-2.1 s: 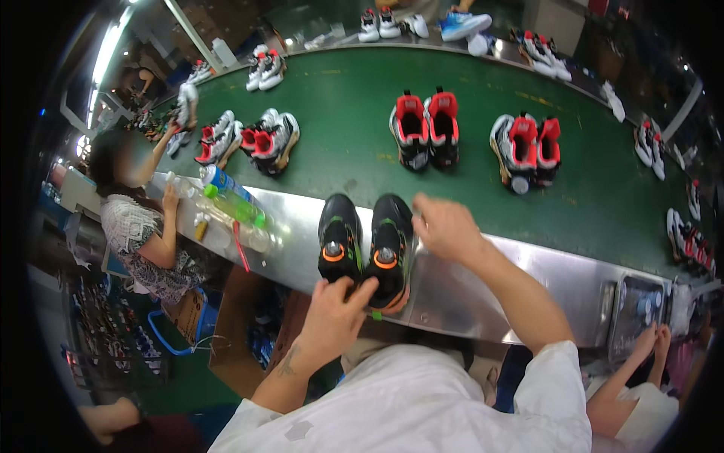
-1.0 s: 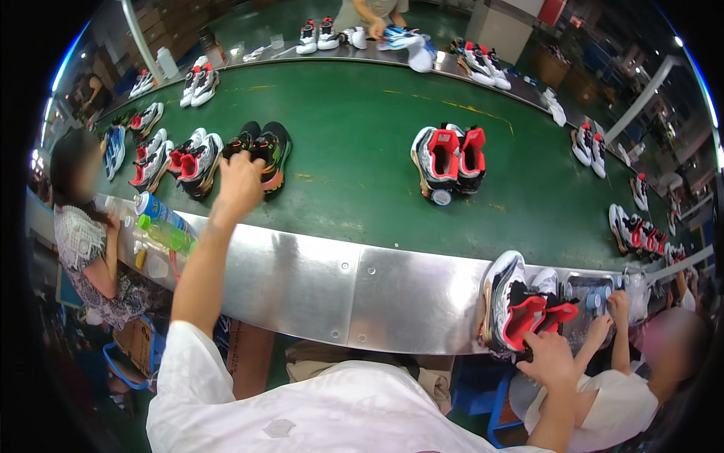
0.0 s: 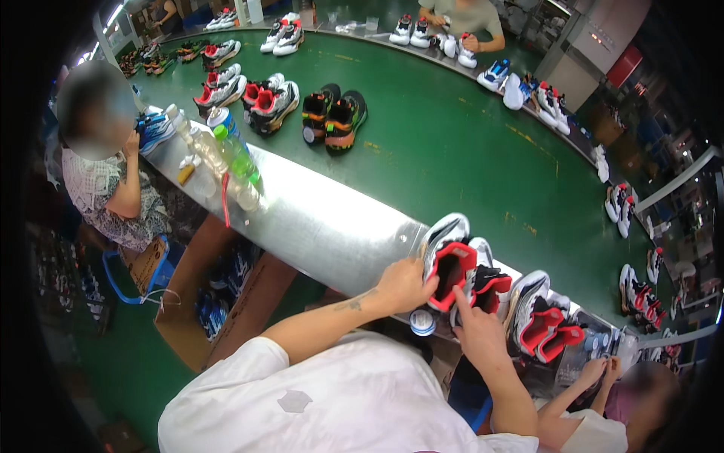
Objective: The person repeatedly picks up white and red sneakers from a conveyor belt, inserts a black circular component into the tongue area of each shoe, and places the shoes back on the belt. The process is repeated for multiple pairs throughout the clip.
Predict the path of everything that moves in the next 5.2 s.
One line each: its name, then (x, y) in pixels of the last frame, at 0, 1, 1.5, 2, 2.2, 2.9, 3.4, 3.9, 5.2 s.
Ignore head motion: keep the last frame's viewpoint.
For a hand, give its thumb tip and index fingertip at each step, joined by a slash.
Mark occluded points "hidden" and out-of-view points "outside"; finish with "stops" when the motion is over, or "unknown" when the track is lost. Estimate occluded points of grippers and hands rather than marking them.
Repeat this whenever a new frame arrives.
white and red left sneaker with tag: (449, 263) (423, 296) (415, 286) (415, 291) (416, 290) (417, 293) stops
white and red right sneaker: (485, 283) (500, 295) stops
left hand: (436, 279)/(419, 275) (402, 296)/(423, 266) (414, 315)/(427, 308) (396, 304)/(403, 272) (394, 300)/(403, 272) (393, 301)/(406, 272) (398, 312)/(413, 272) (398, 310)/(408, 272) (404, 310)/(411, 277)
right hand: (456, 328)/(462, 286) (422, 318)/(443, 291) (408, 327)/(420, 322) (420, 296)/(422, 288) (411, 301)/(423, 293) (410, 296)/(427, 291) (416, 300)/(432, 300) (407, 308)/(422, 305) (406, 309)/(428, 311)

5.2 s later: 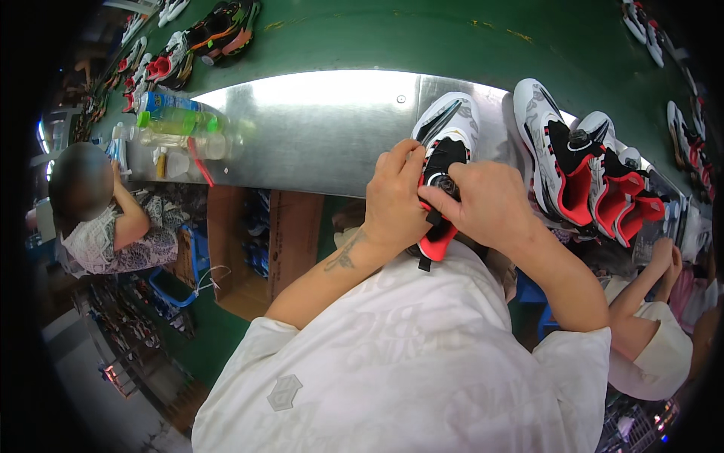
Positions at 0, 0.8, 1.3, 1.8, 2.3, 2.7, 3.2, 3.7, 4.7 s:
white and red left sneaker with tag: (443, 176) (442, 175) (446, 175) (444, 170) (336, 116) (315, 118) stops
white and red right sneaker: (551, 153) (551, 153) (551, 153) (551, 153) (552, 152) (469, 144) (451, 164) (446, 147) (451, 159)
left hand: (431, 194)/(424, 150) (431, 199)/(425, 150) (429, 199)/(427, 150) (430, 193)/(427, 150) (321, 131)/(315, 112) (439, 177)/(433, 152) (429, 164)/(446, 117) (457, 189)/(467, 173) (440, 176)/(438, 157)
right hand: (428, 196)/(461, 189) (430, 192)/(455, 186) (431, 190)/(465, 194) (426, 205)/(459, 194) (581, 167)/(564, 131) (489, 155)/(466, 132) (462, 189)/(471, 143) (466, 198)/(471, 192) (468, 148)/(473, 149)

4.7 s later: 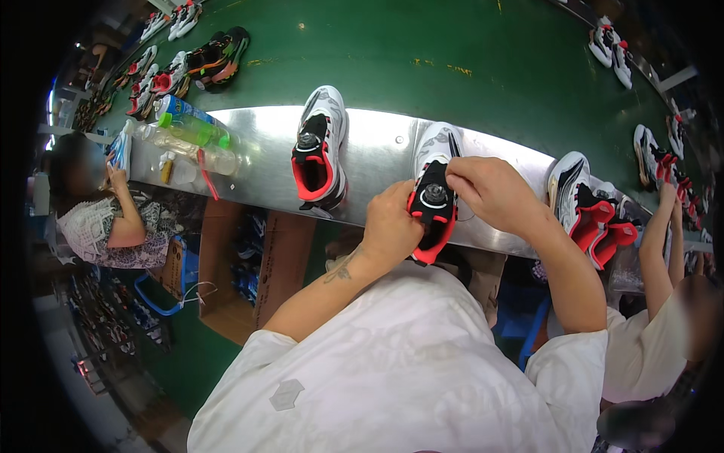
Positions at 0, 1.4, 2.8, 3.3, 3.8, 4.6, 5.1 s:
white and red left sneaker with tag: (319, 148) (319, 148) (319, 148) (319, 148) (319, 148) (341, 141) (286, 37)
white and red right sneaker: (434, 193) (442, 195) (450, 197) (451, 200) (443, 197) (415, 161) (326, 52)
white and red left sneaker with tag: (578, 204) (578, 204) (578, 204) (578, 204) (578, 204) (570, 207) (453, 170)
left hand: (424, 208)/(424, 191) (423, 211)/(421, 189) (427, 225)/(427, 190) (429, 217)/(428, 194) (418, 220)/(422, 192) (362, 202)/(370, 195) (289, 81)/(298, 72)
right hand: (449, 183)/(454, 184) (436, 212)/(451, 202) (432, 212)/(455, 207) (442, 195)/(461, 219) (446, 223)/(463, 175) (545, 259)/(565, 247) (420, 231)/(424, 209)

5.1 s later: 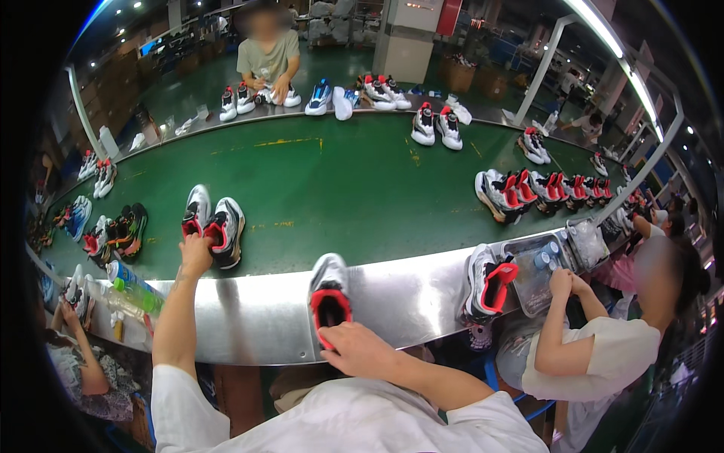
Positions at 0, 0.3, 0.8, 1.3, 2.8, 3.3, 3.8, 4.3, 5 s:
white and red left sneaker with tag: (197, 217) (196, 237) stops
white and red right sneaker: (226, 231) (227, 246) stops
white and red left sneaker with tag: (330, 302) (321, 308) (338, 308) (338, 318) (340, 323) (351, 327) stops
left hand: (204, 254)/(210, 246) (295, 320)/(280, 299) (322, 333)/(325, 328) (333, 328)/(346, 320) (340, 338)/(335, 333) (350, 344)/(334, 314) stops
right hand: (326, 354)/(322, 337) (320, 294)/(313, 282) (337, 330)/(318, 324) (352, 329)/(355, 315) (340, 330)/(359, 322) (343, 334)/(356, 322) (345, 337)/(360, 325) (350, 340)/(368, 334) (342, 334)/(368, 337)

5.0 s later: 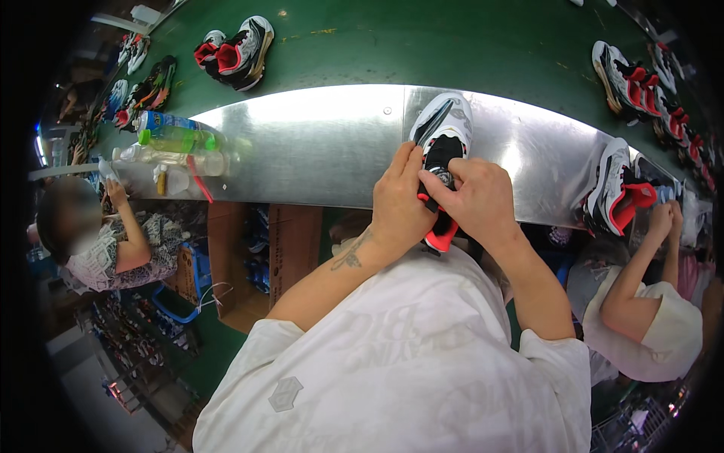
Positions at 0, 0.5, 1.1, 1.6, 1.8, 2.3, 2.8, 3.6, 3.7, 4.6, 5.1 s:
white and red left sneaker with tag: (442, 170) (444, 172) (312, 134) stops
white and red right sneaker: (617, 189) (617, 189) (611, 185) (448, 150) (456, 148) (454, 152) (454, 161) (458, 158) (457, 156) (466, 170) (468, 173)
left hand: (433, 194)/(422, 148) (425, 195)/(425, 150) (272, 145)/(263, 115) (415, 167)/(415, 172) (424, 178)/(421, 168) (451, 176)/(466, 169) (450, 180)/(418, 127) (441, 173)/(440, 142) (438, 173)/(440, 142) (449, 194)/(447, 155) (448, 198)/(446, 154)
right hand: (423, 178)/(457, 191) (455, 199)/(470, 172) (626, 177)/(624, 165) (445, 161)/(431, 149) (454, 183)/(434, 158) (481, 178)/(488, 166) (476, 161)/(461, 141) (450, 165)/(468, 154) (465, 170)/(477, 161) (469, 187)/(480, 170) (464, 194)/(480, 176)

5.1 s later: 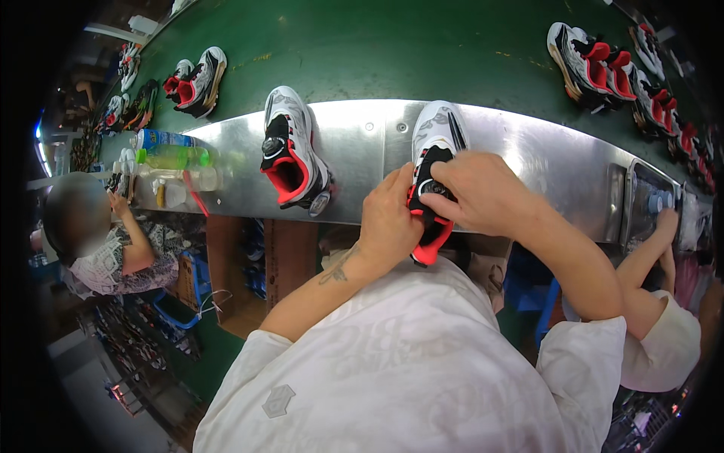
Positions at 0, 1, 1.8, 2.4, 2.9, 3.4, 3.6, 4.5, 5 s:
white and red left sneaker with tag: (293, 151) (293, 151) (312, 93) (288, 20) stops
white and red right sneaker: (434, 181) (412, 171) (378, 66) (351, 24) stops
white and red left sneaker with tag: (577, 65) (577, 65) (577, 65) (554, 53) (527, 68) (447, 166) (427, 199) (441, 202) (416, 220)
white and red right sneaker: (612, 74) (612, 74) (612, 74) (593, 56) (571, 91) (530, 167) (540, 175) (557, 182) (557, 182)
left hand: (417, 206)/(413, 164) (411, 197)/(404, 157) (299, 143)/(301, 137) (307, 150)/(307, 142) (309, 145)/(308, 137) (441, 176)/(429, 147) (423, 199)/(416, 174) (436, 214)/(456, 204) (413, 221)/(405, 168)
right hand: (427, 202)/(445, 184) (434, 194)/(446, 172) (348, 124)/(349, 99) (566, 78)/(575, 72) (537, 74)/(550, 94) (530, 224)/(525, 186) (513, 221)/(513, 178) (465, 212)/(468, 218) (472, 220)/(472, 210)

